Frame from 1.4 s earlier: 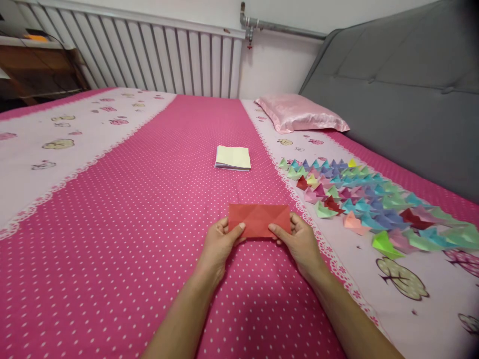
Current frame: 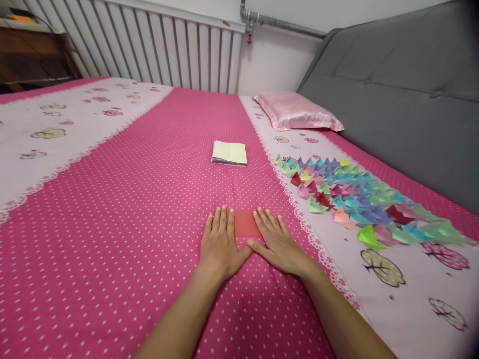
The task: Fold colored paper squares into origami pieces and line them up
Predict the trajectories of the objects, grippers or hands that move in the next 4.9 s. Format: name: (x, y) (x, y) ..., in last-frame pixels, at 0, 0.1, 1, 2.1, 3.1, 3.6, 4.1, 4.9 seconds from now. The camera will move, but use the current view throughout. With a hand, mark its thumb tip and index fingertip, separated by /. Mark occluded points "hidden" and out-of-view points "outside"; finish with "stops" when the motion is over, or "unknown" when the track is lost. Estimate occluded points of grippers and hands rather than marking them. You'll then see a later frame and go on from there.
red origami paper: (245, 224) (244, 224) (249, 211) (251, 232) (260, 222) (259, 231) (259, 235) (262, 234)
left hand: (254, 241)/(231, 213) (254, 241)/(228, 211) (239, 210)/(244, 233) (244, 220)/(251, 216) (261, 230)/(267, 229) (254, 222)/(255, 226) (257, 222)/(258, 223) (268, 238)/(266, 236)
right hand: (250, 241)/(254, 213) (250, 242)/(256, 212) (273, 216)/(267, 210) (259, 234)/(252, 229) (263, 222)/(273, 208) (265, 223)/(265, 220) (267, 220)/(267, 220) (270, 218)/(268, 220)

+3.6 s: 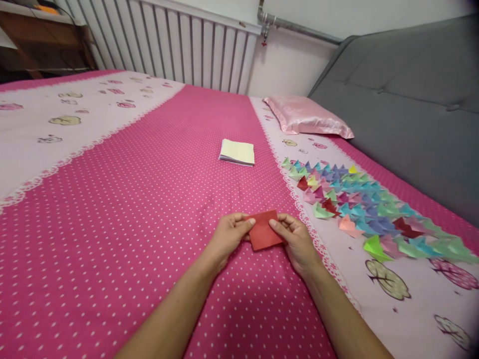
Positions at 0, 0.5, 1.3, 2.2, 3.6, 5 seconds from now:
left hand: (260, 220)/(261, 224) (264, 221)/(264, 222) (274, 237)/(271, 236) (266, 234)/(266, 232) (248, 211)/(268, 227) (245, 231)/(250, 234)
right hand: (271, 222)/(271, 220) (274, 220)/(273, 220) (276, 217)/(274, 220) (267, 224)/(268, 213) (264, 228)/(264, 211) (272, 239)/(267, 232)

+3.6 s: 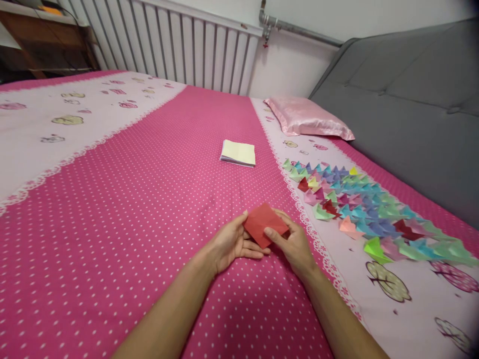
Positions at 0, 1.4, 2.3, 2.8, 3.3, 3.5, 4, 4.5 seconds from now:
red origami paper: (265, 224) (257, 231) (249, 221) (245, 219) (247, 221) (246, 221) (248, 221) (258, 225)
left hand: (249, 211)/(269, 227) (246, 232)/(251, 234) (251, 232)/(245, 239) (249, 233)/(253, 231) (248, 234)/(253, 232) (245, 235)/(253, 232) (240, 237)/(252, 232) (259, 235)/(258, 223)
right hand: (265, 229)/(265, 212) (272, 239)/(268, 233) (266, 231)/(272, 233) (266, 231)/(263, 225) (268, 235)/(262, 226) (273, 236)/(264, 226) (285, 239)/(265, 223) (276, 226)/(264, 222)

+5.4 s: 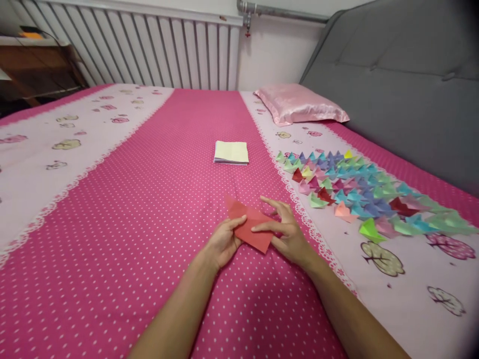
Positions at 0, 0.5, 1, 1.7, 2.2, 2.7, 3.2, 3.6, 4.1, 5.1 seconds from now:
red origami paper: (251, 225) (253, 212) (258, 218) (262, 222) (258, 217) (267, 221) (272, 227) (269, 229) (257, 202) (257, 211)
left hand: (246, 218)/(253, 215) (256, 220)/(263, 217) (269, 231)/(270, 232) (276, 237)/(273, 240) (266, 230)/(260, 228) (266, 230)/(264, 231) (266, 230)/(260, 230) (265, 230)/(257, 229) (249, 241)/(249, 239) (306, 307)/(306, 284)
right hand: (264, 229)/(253, 230) (264, 225)/(262, 222) (269, 224)/(276, 209) (281, 221)/(276, 225) (285, 221)/(277, 223) (274, 234)/(277, 203) (268, 228)/(261, 224) (265, 228)/(261, 228) (256, 198)/(254, 201) (257, 208)/(257, 214)

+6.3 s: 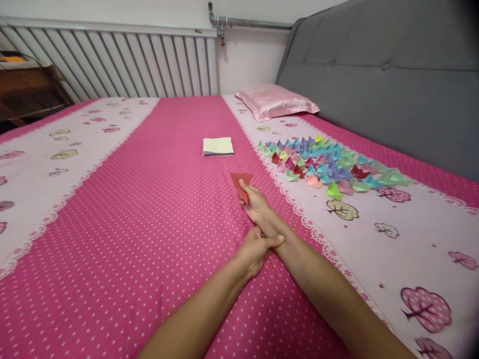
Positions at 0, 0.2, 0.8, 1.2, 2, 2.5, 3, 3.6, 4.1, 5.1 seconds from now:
red origami paper: (241, 184) (242, 184) (241, 180) (245, 176) (244, 178) (244, 178) (242, 180) (241, 180) (252, 176) (221, 199)
left hand: (291, 238)/(282, 227) (292, 238)/(284, 227) (295, 240)/(287, 228) (296, 241)/(289, 229) (287, 227)/(286, 222) (289, 231)/(287, 223) (288, 228)/(288, 226) (293, 234)/(292, 229) (314, 255)/(294, 228) (302, 248)/(291, 232)
right hand: (238, 180)/(243, 189) (240, 178)/(245, 188) (241, 176)/(241, 182) (243, 174)/(244, 179) (243, 175)/(249, 186) (243, 174)/(247, 183) (240, 176)/(244, 186) (241, 175)/(239, 179) (250, 171)/(255, 183) (218, 199)/(227, 205)

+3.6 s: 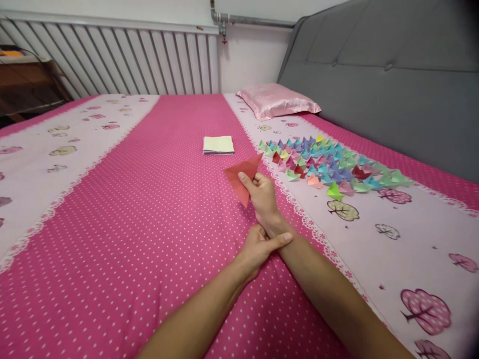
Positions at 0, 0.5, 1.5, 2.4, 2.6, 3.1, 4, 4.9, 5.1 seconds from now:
red origami paper: (242, 178) (253, 175) (222, 198) (221, 192) (225, 190) (229, 185) (235, 200) (233, 187) (233, 186)
left hand: (294, 234)/(292, 229) (315, 256)/(294, 228) (303, 248)/(291, 232) (296, 242)/(288, 230) (288, 245)/(287, 234) (288, 240)/(293, 231) (291, 234)/(293, 228) (289, 232)/(288, 226) (297, 239)/(290, 230)
right hand: (241, 174)/(240, 178) (251, 170)/(256, 182) (218, 198)/(227, 204) (222, 196)/(230, 198) (224, 195)/(232, 197) (226, 190)/(236, 194) (232, 200)/(240, 202) (232, 192)/(238, 194) (233, 190)/(239, 195)

